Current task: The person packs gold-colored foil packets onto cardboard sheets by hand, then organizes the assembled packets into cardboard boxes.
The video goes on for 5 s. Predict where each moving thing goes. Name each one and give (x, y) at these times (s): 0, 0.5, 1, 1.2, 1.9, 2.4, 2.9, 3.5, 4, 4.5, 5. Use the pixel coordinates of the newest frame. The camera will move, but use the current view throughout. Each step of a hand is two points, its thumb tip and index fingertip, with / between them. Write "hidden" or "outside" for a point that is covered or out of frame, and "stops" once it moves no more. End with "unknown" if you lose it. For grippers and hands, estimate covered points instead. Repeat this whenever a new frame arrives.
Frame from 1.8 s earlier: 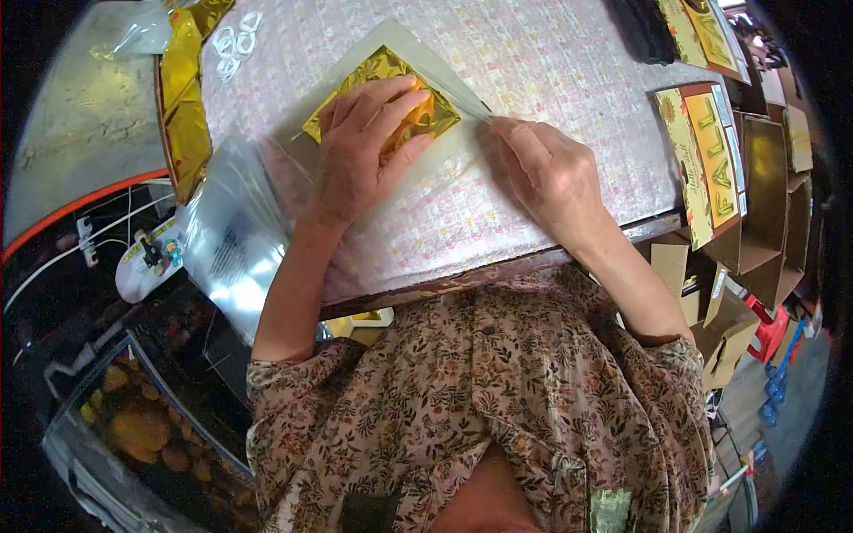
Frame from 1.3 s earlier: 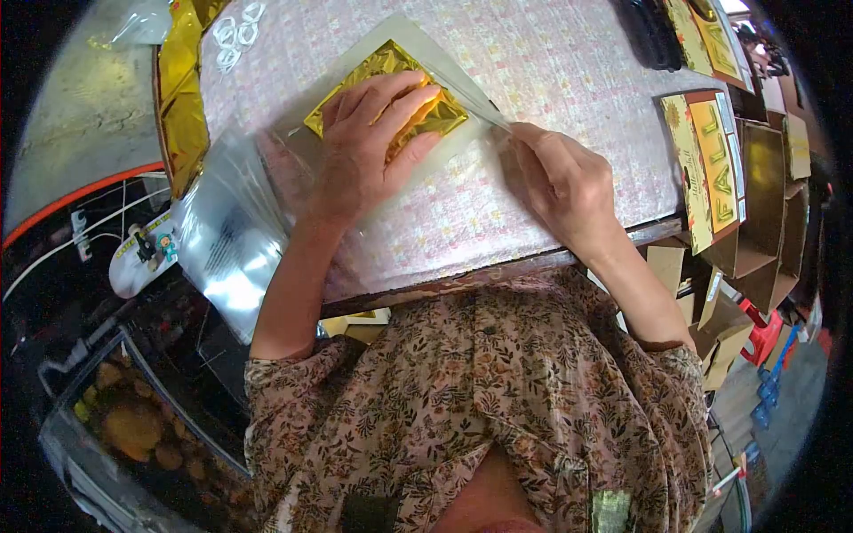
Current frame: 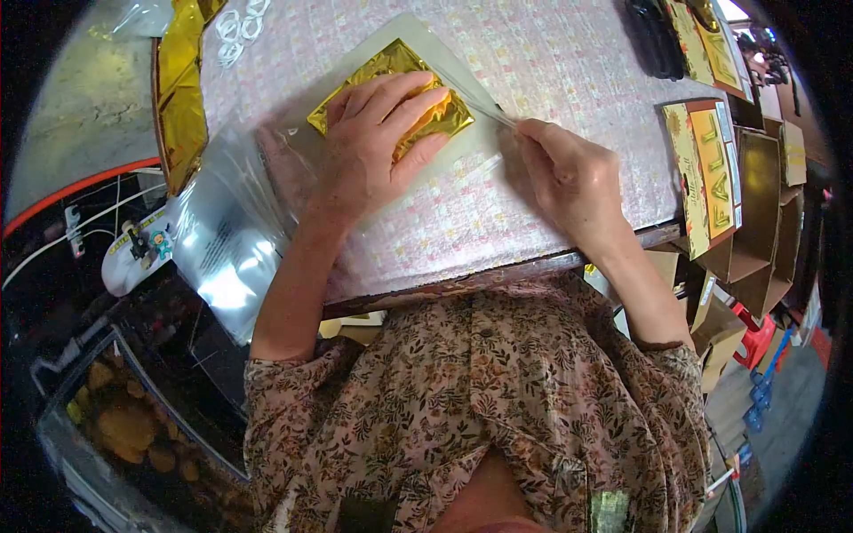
right hand: (522, 144)/(522, 130) (510, 141)/(502, 123) (518, 141)/(512, 123) (532, 142)/(527, 126) (504, 146)/(500, 123) (513, 137)/(510, 115) (511, 142)/(502, 112) (533, 148)/(525, 124) (517, 145)/(512, 121) (513, 134)/(502, 113) (536, 147)/(526, 127)

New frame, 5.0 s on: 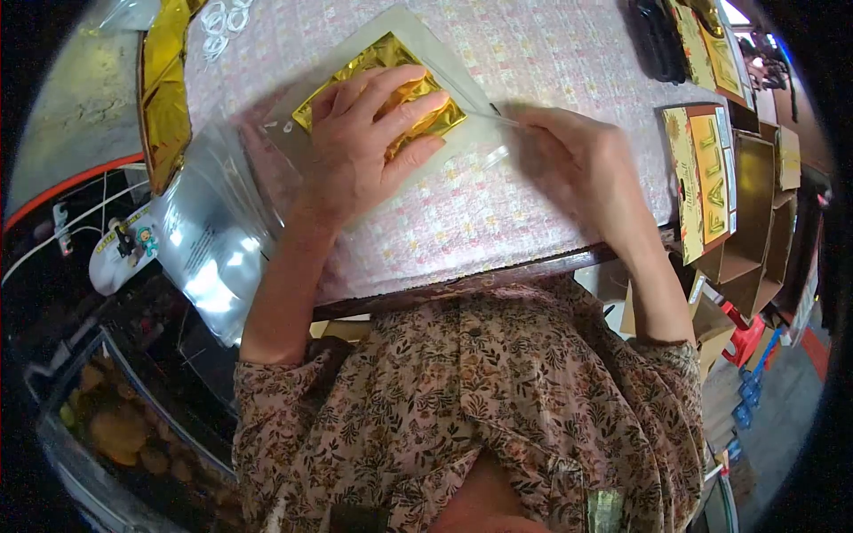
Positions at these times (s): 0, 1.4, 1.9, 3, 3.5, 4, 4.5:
gold foil packet on cardboard in clear plastic sleeve: (380, 97) (376, 112) (391, 102) (387, 107) (384, 112) (384, 61) (482, 90)
left hand: (434, 144)/(441, 101) (418, 125)/(378, 40) (437, 116)/(371, 33) (374, 149)/(344, 49) (414, 38)/(413, 20) (293, 35)/(301, 36) (330, 174)/(337, 129)
right hand: (532, 150)/(522, 128) (496, 160)/(491, 156) unknown

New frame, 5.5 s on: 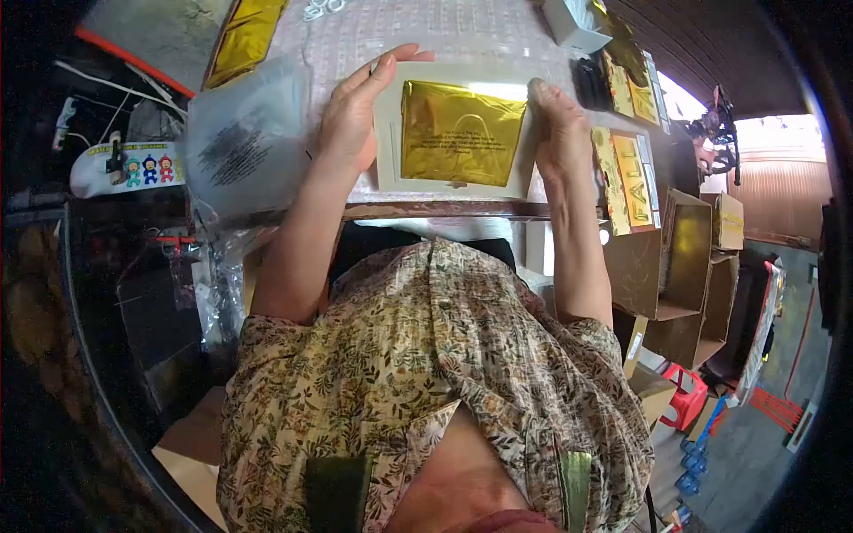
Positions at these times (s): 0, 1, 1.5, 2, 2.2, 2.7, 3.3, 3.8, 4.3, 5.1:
gold foil packet on cardboard in clear plastic sleeve: (460, 131) (481, 149) (444, 111) (438, 123) (438, 122) (438, 124) (440, 128) (439, 129) (431, 132) (440, 137)
left hand: (390, 57)/(418, 50) (460, 81)/(466, 68) (369, 35)/(397, 29) (373, 59)/(376, 43) (370, 84)/(390, 70) (375, 95)/(397, 81) (373, 95)/(390, 88) (384, 88)/(400, 68) (423, 136)/(413, 85) (386, 76)/(395, 64)
right hand: (538, 87)/(533, 81) (484, 67)/(485, 51) (722, 190)/(717, 179) (614, 327)/(622, 320) (611, 297)/(607, 294) (488, 170)/(504, 116) (491, 166)/(503, 122) (486, 159)/(497, 113) (452, 127)/(465, 82) (475, 78)/(465, 63)

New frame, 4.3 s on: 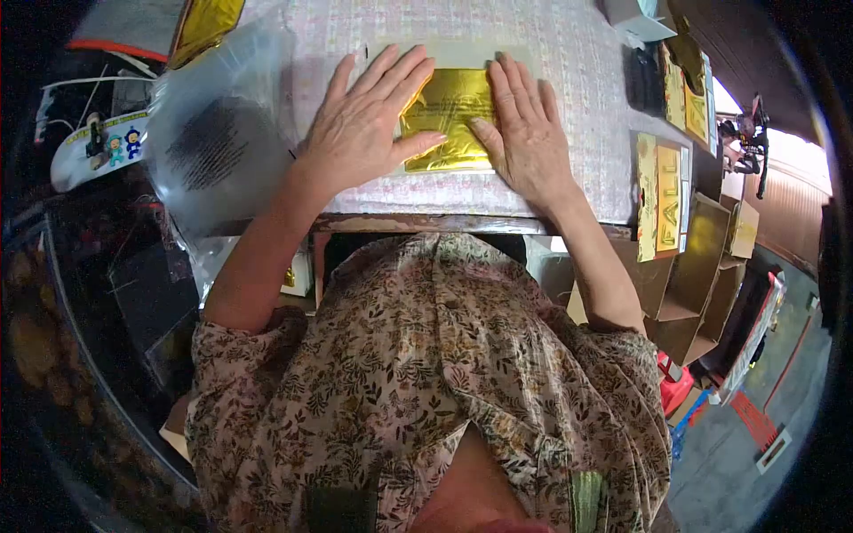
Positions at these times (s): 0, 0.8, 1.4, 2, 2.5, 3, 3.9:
gold foil packet on cardboard in clear plastic sleeve: (446, 117) (456, 121) (457, 118) (457, 112) (473, 117) (204, 305) (279, 276)
left hand: (437, 131)/(428, 62) (391, 44)/(403, 28) (364, 73)/(407, 50) (390, 43)/(396, 35) (448, 59)/(422, 53) (141, 392)/(146, 381) (280, 308)/(284, 302)
right hand: (474, 120)/(497, 63) (508, 54)/(497, 33) (487, 86)/(483, 37) (509, 86)/(516, 43) (544, 49)/(545, 59) (100, 275)/(112, 254) (449, 285)/(438, 264)

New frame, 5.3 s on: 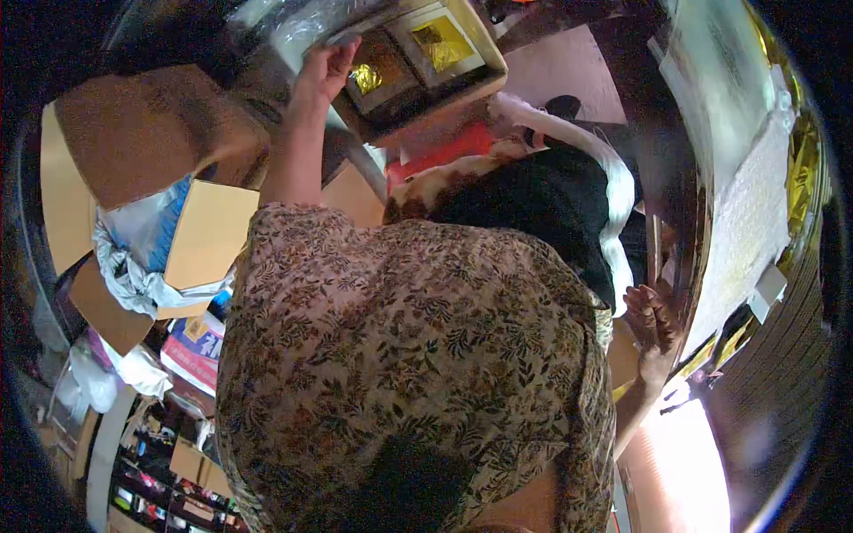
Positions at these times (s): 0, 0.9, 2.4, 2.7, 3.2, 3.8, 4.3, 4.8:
orange and yellow FALL printed cardboard sheet: hidden hidden (697, 369) (691, 338) (690, 336) (693, 340) (695, 346) (690, 373)
left hand: (335, 41)/(342, 32) (370, 111)/(364, 114) (683, 388)/(689, 393) (680, 356)/(686, 364) (682, 353)/(686, 361) (685, 356)/(690, 365) (684, 356)/(691, 367) (679, 449)/(683, 453)
right hand: (648, 309)/(646, 289) (631, 307)/(627, 291) (664, 398)/(666, 412) (680, 366)/(682, 383) (685, 363)/(685, 378) (686, 371)/(688, 385) (672, 396)/(665, 383) (666, 410)/(662, 406)

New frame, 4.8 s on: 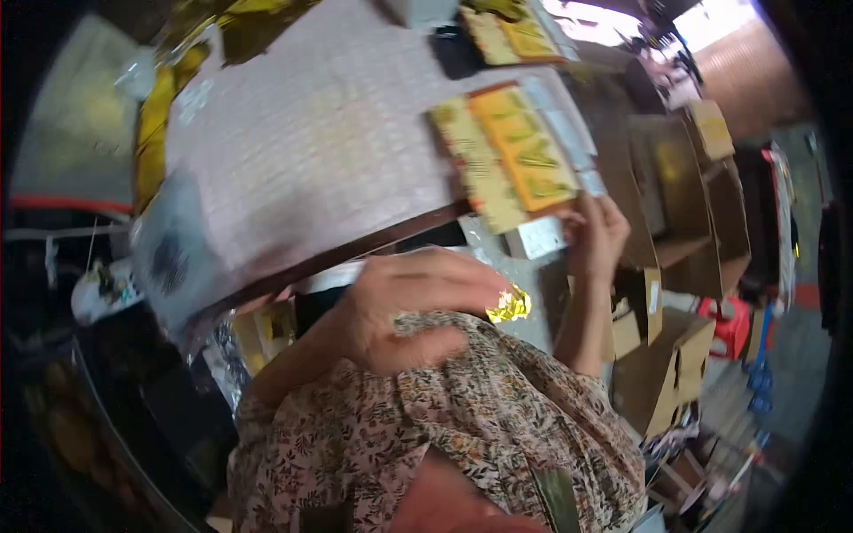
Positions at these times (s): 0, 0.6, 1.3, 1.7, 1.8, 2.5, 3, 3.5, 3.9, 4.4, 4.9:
orange and yellow FALL printed cardboard sheet: (514, 149) (574, 136) (537, 127) stops
single thin white string: hidden hidden hidden hidden hidden hidden (362, 265) (365, 269) (369, 268) (371, 268) (313, 307)
left hand: (453, 337)/(489, 310) outside (315, 295)/(318, 281) (356, 277)/(353, 276) (353, 273)/(352, 269) (363, 272)/(361, 276) (359, 274)/(360, 268) (360, 277)/(360, 271) (368, 277)/(367, 273) (364, 275)/(363, 272) (281, 325)/(266, 312)
right hand: (581, 192)/(573, 201) (629, 195)/(619, 195) (451, 249)/(449, 247) (443, 252)/(439, 257) (421, 264)/(418, 260) (382, 267)/(382, 258) (371, 268)/(370, 263) (375, 270)/(373, 266) (374, 271)/(373, 267) (376, 269)/(373, 267) (354, 294)/(351, 293)

